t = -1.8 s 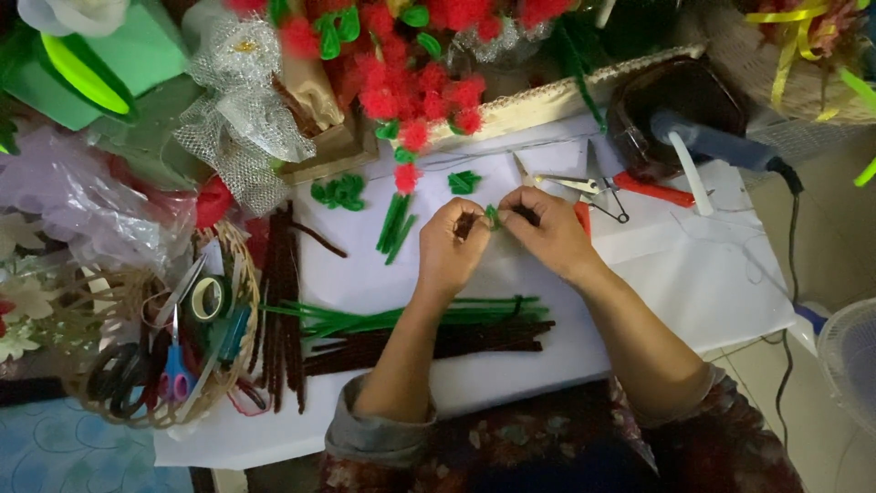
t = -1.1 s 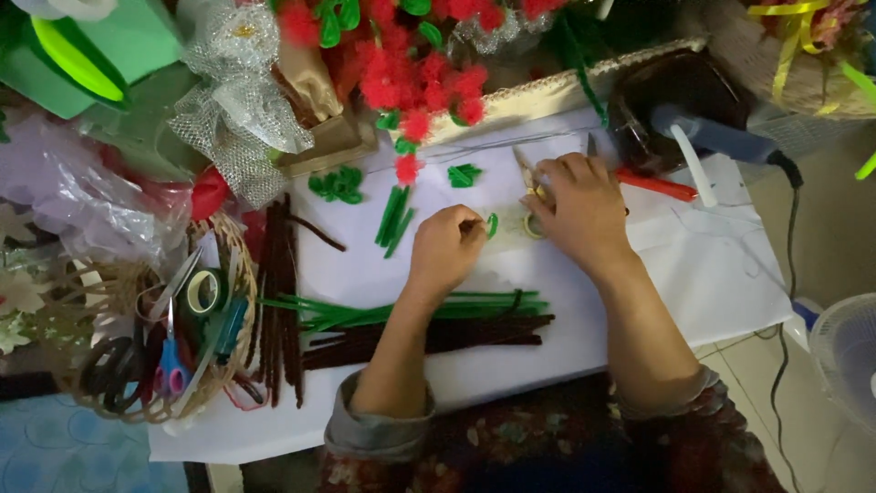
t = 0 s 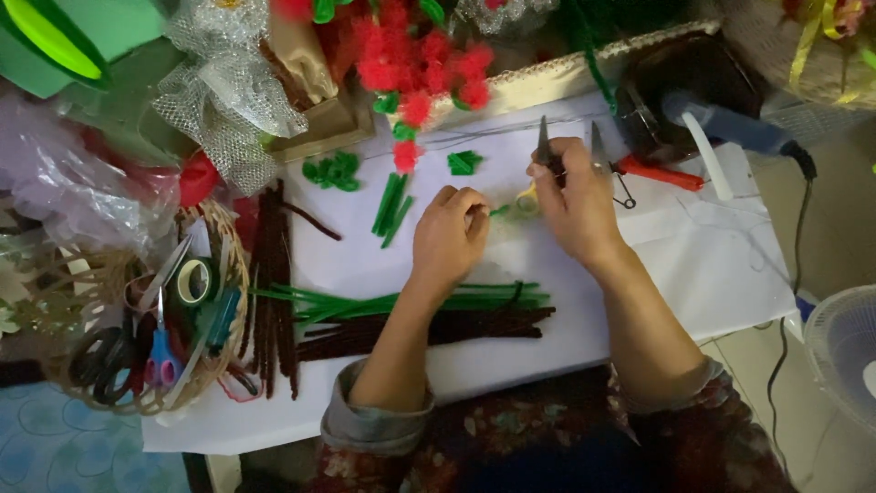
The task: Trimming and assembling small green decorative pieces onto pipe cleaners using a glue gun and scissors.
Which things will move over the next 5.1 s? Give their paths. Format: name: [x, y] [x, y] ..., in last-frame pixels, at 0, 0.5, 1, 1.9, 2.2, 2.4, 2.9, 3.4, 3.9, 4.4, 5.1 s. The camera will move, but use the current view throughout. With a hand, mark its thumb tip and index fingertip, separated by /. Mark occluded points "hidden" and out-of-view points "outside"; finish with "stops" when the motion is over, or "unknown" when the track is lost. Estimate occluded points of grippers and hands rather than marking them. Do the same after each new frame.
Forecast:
yellow-handled scissors: [543, 171] [545, 173] [547, 170] [553, 165] [559, 164] [563, 164] [571, 160] [567, 163] [579, 153] [571, 158] [582, 152]

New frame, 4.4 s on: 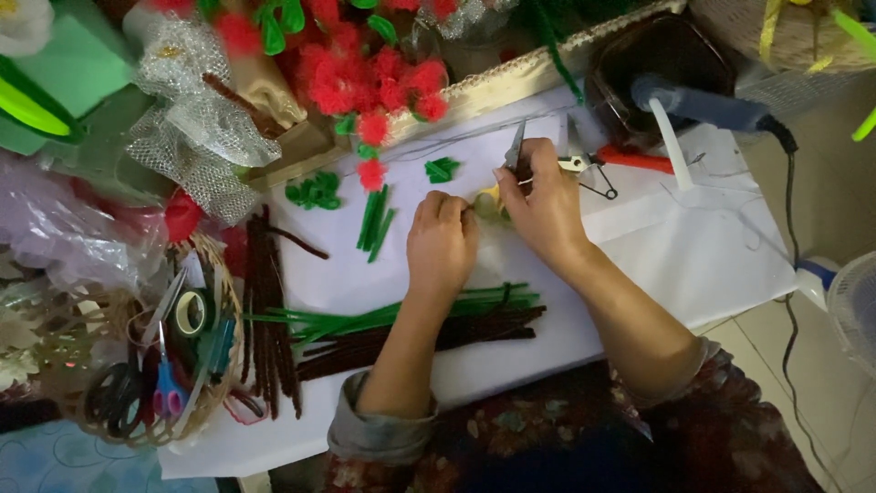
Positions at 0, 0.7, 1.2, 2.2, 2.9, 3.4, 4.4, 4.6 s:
yellow-handled scissors: [506, 173] [508, 170] [493, 169] [486, 158] [486, 165] [486, 174] [484, 167] [478, 166]
right hand: [501, 171]/[519, 160] [503, 166]/[521, 155] [481, 178]/[498, 163] [483, 162]/[504, 144] [503, 148]/[514, 136] [492, 158]/[512, 144] [491, 154]/[515, 145] [485, 154]/[511, 141]

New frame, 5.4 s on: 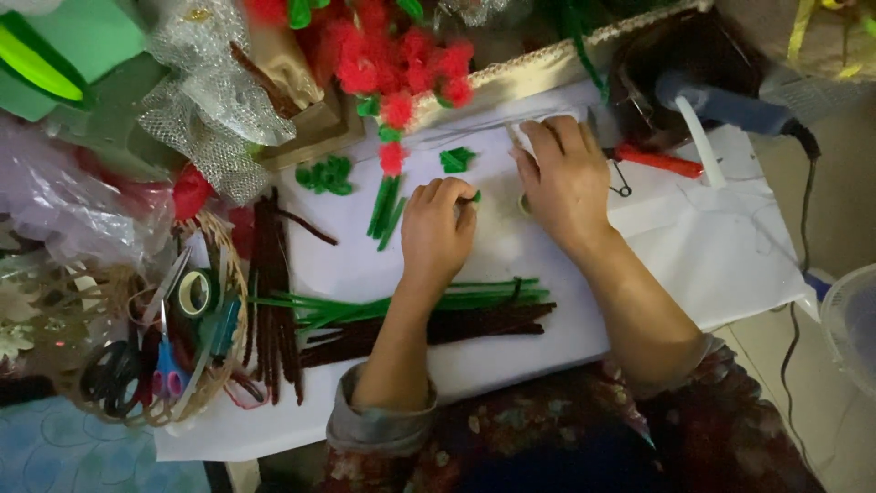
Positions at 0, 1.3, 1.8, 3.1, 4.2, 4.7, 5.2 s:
left hand: [467, 209]/[469, 198] [455, 189]/[453, 184] [457, 192]/[455, 187] [481, 207]/[477, 195] [476, 198]/[475, 186] [486, 205]/[478, 199] [478, 202]/[476, 199]
right hand: [516, 144]/[525, 125] [484, 218]/[480, 198] [476, 242]/[476, 230] [482, 215]/[487, 179] [492, 189]/[493, 173] [491, 189]/[489, 183] [489, 191]/[485, 181]

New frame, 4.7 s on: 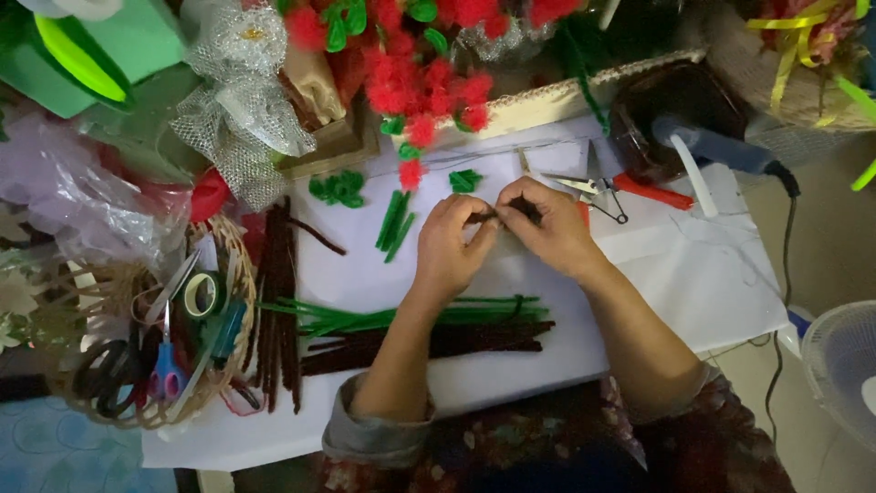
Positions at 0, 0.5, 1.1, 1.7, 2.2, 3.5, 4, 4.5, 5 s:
green pipe cleaner leaf loop: [494, 215] [493, 217] [495, 220] [495, 225] [490, 213] [493, 217] [481, 210] [473, 219] hidden
left hand: [496, 224]/[489, 218] [488, 221]/[486, 218] [493, 226]/[486, 222] [491, 226]/[490, 221] [486, 219]/[483, 212] [481, 217]/[485, 211] [472, 210]/[472, 202] [461, 211]/[466, 206] [486, 214]/[491, 206]
right hand: [501, 209]/[500, 204] [500, 211]/[497, 202] [499, 214]/[497, 211] [502, 212]/[500, 213] [500, 215]/[498, 207] [499, 218]/[498, 211] [518, 194]/[515, 193] [563, 160]/[559, 168] [540, 191]/[538, 176]

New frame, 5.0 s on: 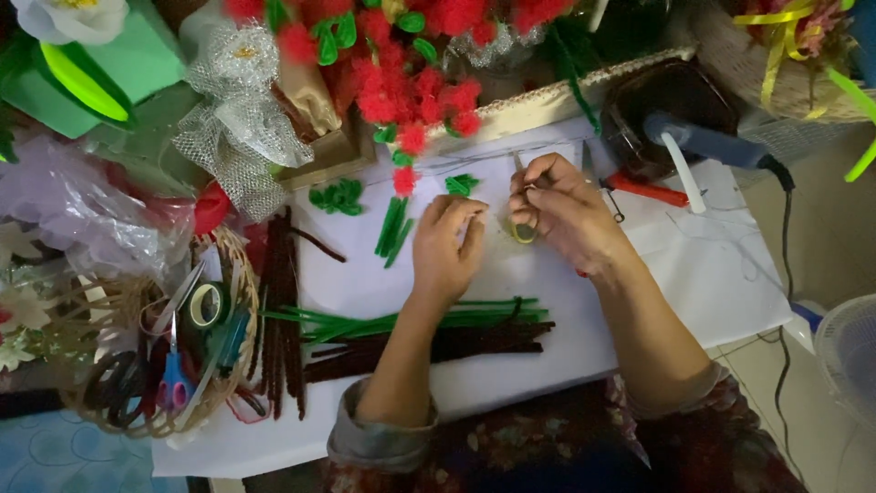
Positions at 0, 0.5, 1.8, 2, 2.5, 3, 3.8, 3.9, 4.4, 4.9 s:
green pipe cleaner leaf loop: hidden hidden [478, 237] [477, 233] [473, 222] [469, 210] [477, 201] stops
left hand: [481, 217]/[485, 210] [482, 216]/[477, 228] [472, 231]/[473, 219] [473, 232]/[464, 220] [462, 222]/[458, 208] [452, 210]/[453, 198] [461, 201]/[462, 199] [465, 204]/[465, 202] [458, 202]/[460, 204] [469, 207]/[468, 206]
right hand: [533, 193]/[530, 178] [536, 183]/[538, 170] [505, 190]/[501, 183] [476, 186]/[476, 177] [477, 185]/[483, 179] [488, 202]/[479, 195] [490, 196]/[492, 194] [490, 199]/[491, 196] [495, 196]/[495, 197] [491, 192]/[489, 191]

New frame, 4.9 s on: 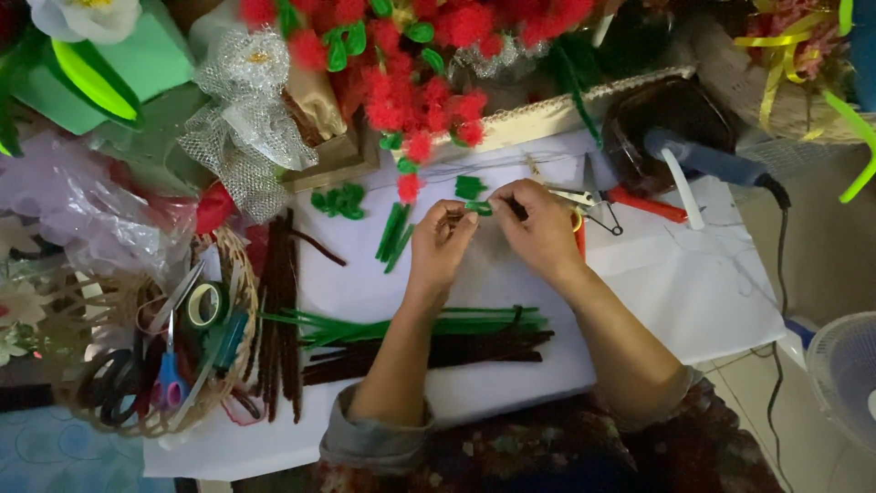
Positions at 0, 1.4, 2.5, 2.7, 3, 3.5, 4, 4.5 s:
green pipe cleaner leaf loop: [479, 207] [457, 204] [468, 213] [471, 215] [470, 216] [476, 217] stops
blue-grey hot glue gun: [704, 160] [704, 160] [704, 160] [704, 160] [698, 160] [692, 153] [656, 220] [556, 257]
short green pipe cleaner snippet: [494, 205] [494, 234] stops
left hand: [472, 215]/[471, 215] [448, 206]/[447, 208] [458, 212]/[453, 225] [460, 215]/[458, 225] [459, 218]/[457, 228] [466, 218]/[464, 226] [463, 216]/[461, 227] [469, 218]/[466, 220]
right hand: [495, 202]/[493, 201] [503, 213]/[502, 208] [717, 247]/[709, 253] [716, 184]/[731, 198] [681, 164]/[708, 159] [693, 168]/[693, 153] [660, 261]/[678, 230] [563, 289]/[572, 257]

